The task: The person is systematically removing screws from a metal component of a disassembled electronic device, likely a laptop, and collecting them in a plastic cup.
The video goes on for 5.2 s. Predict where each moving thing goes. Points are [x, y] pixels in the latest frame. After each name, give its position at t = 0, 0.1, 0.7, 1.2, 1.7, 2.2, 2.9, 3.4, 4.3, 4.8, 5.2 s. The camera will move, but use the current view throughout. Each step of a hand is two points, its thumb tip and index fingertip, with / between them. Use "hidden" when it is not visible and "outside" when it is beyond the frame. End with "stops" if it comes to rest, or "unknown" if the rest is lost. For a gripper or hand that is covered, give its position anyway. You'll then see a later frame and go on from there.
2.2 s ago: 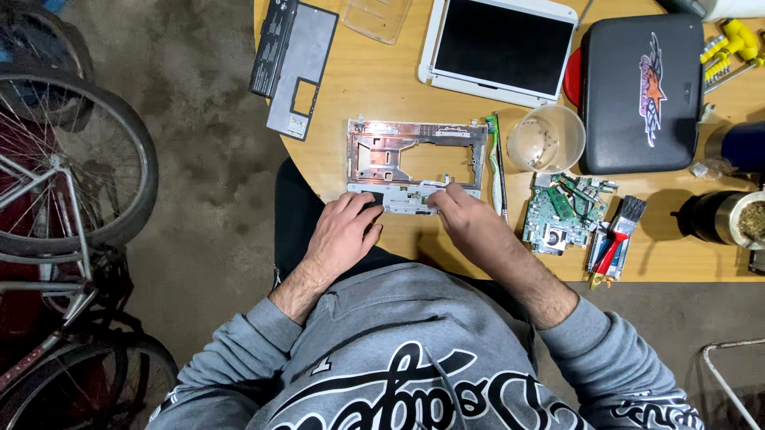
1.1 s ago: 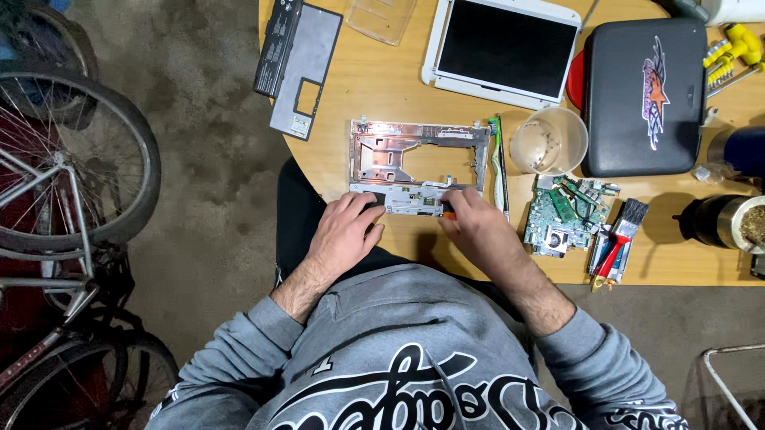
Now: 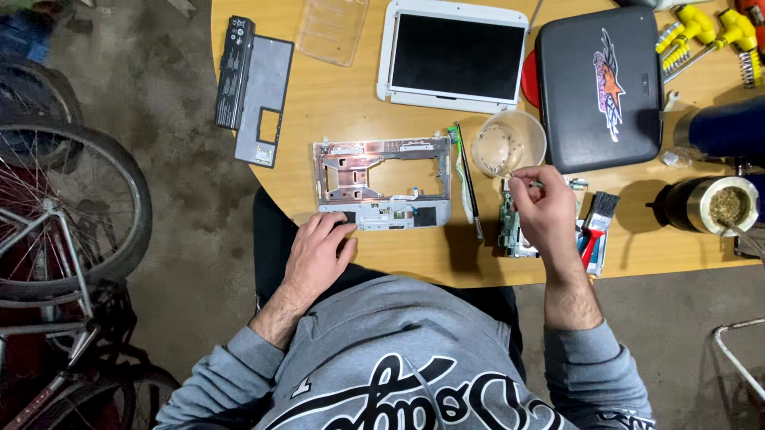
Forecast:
small orange-handled screwdriver: [530, 184] [529, 188] [480, 211] [437, 230] [417, 226] [406, 228] [399, 228] [388, 226] stops
left hand: [351, 239]/[354, 228] [351, 239]/[354, 228] [351, 237]/[353, 228] [360, 246]/[360, 233] [372, 251]/[373, 232] [368, 248]/[370, 231] [367, 248]/[370, 232] [367, 247]/[371, 231] [368, 249]/[371, 231] [365, 243]/[372, 231] [364, 240]/[372, 231]
right hand: [513, 185]/[517, 177] [515, 179]/[520, 172] [511, 177]/[518, 179] [435, 237]/[425, 213] [403, 231]/[406, 217] [400, 231]/[398, 223] [398, 232]/[392, 227] [388, 224]/[390, 217] [386, 228]/[383, 222] [384, 219]/[391, 216] [384, 228]/[381, 226]

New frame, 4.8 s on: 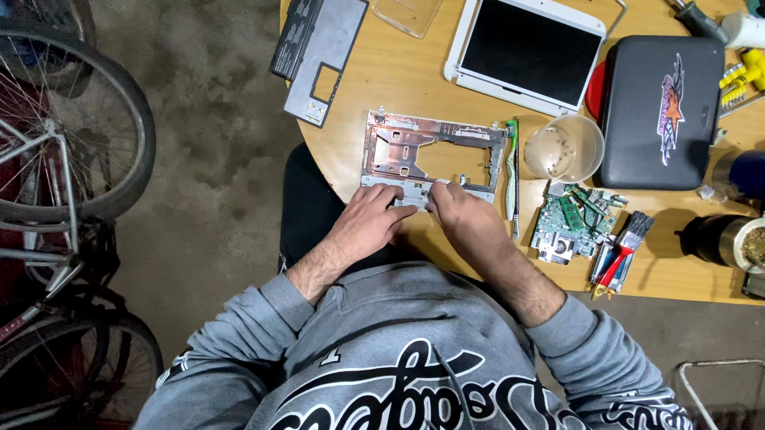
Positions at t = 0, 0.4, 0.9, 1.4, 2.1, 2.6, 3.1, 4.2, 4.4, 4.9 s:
small orange-handled screwdriver: [432, 208] [432, 207] [432, 205] [431, 208] [471, 227] [512, 221] [579, 191] [448, 216] [446, 211] [440, 212]
left hand: [402, 222]/[411, 210] [402, 218]/[412, 211] [402, 219]/[412, 212] [401, 219]/[411, 213] [400, 219]/[411, 213] [404, 218]/[413, 213] [403, 217]/[413, 213] [395, 220]/[401, 209] [397, 221]/[403, 211] [395, 223]/[397, 218]
right hand: [433, 200]/[440, 199] [432, 209]/[429, 207] [435, 203]/[439, 197] [433, 213]/[430, 202] [461, 234]/[462, 217] [509, 230]/[507, 208] [571, 183]/[569, 179] [437, 221]/[436, 212] [430, 214]/[433, 207] [432, 215]/[432, 209]

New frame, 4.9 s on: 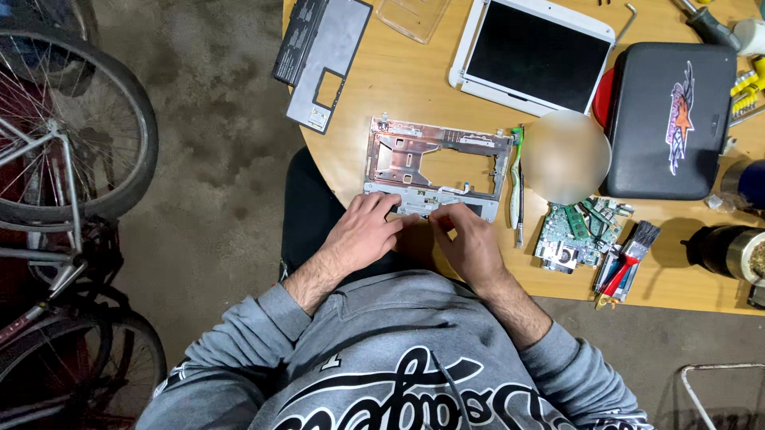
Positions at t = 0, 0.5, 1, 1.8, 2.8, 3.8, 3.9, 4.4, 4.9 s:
small orange-handled screwdriver: [441, 221] [438, 221] hidden hidden hidden hidden hidden [455, 229] [452, 230]
left hand: [396, 232]/[398, 226] [400, 234]/[406, 223] [402, 234]/[413, 219] [379, 202]/[384, 198] [379, 205]/[384, 198] [379, 204]/[384, 198] [379, 205]/[384, 197] [379, 205]/[384, 198] [427, 213]/[419, 215]
right hand: [433, 224]/[433, 217] [430, 222]/[426, 216] [417, 216]/[422, 212] [423, 217]/[418, 207] [423, 222]/[422, 210] [421, 212]/[430, 206] [428, 212]/[431, 210] [447, 237]/[446, 225] [452, 238]/[446, 227]

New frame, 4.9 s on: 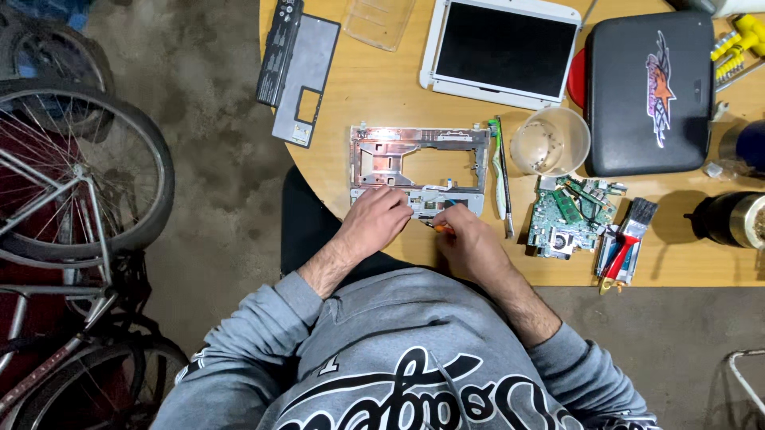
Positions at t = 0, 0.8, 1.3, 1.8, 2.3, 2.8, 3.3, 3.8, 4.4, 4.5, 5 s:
small orange-handled screwdriver: [441, 227] [440, 225] [441, 226] [505, 211] [577, 183] [574, 178] [437, 231] [415, 216] [411, 218] [406, 219] hidden
left hand: [412, 213]/[405, 215] [415, 210]/[418, 213] [416, 212]/[422, 212] [381, 198]/[383, 193] [372, 196]/[373, 195] [371, 197]/[373, 195] [376, 220]/[377, 213] [378, 218]/[376, 214] stops
right hand: [443, 236]/[434, 225] [438, 229]/[433, 221] [436, 229]/[435, 222] [490, 205]/[486, 196] [563, 172]/[564, 170] [555, 171]/[566, 164] [433, 238]/[419, 214] [407, 219]/[405, 213] [405, 221]/[401, 216] [401, 222]/[399, 219] [388, 219]/[393, 217]

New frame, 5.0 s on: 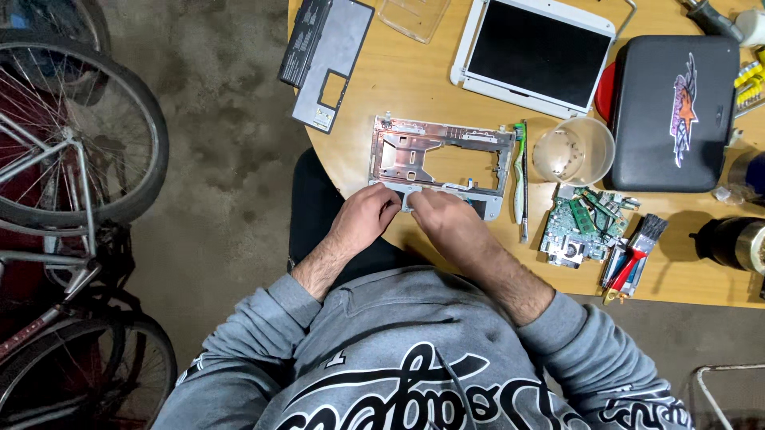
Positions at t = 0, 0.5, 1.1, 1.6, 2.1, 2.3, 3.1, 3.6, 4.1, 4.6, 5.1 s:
right hand: [411, 212]/[416, 210] [420, 214]/[413, 204] [414, 209]/[415, 203] [416, 209]/[418, 201] [417, 208]/[421, 203] [418, 207]/[420, 201] [421, 207]/[421, 203] [436, 223]/[438, 213] [439, 222]/[436, 218] [434, 220]/[431, 215] [434, 220]/[429, 216]

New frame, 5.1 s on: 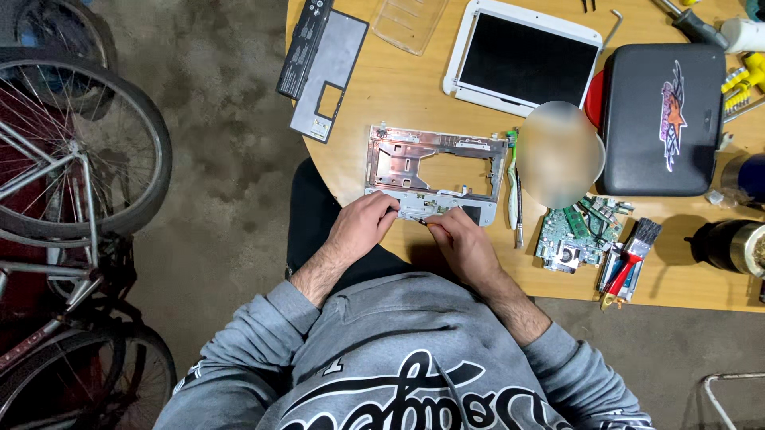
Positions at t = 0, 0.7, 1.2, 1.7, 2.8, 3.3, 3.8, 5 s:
small orange-handled screwdriver: [432, 223] [431, 224] [462, 228] [567, 220] [511, 226] [429, 215] [422, 217] hidden
right hand: [430, 226]/[425, 222] [428, 227]/[426, 223] [454, 228]/[445, 214] [556, 210]/[552, 198] [501, 227]/[487, 200] [418, 220]/[419, 212] [415, 221]/[416, 218] [400, 213]/[401, 205]

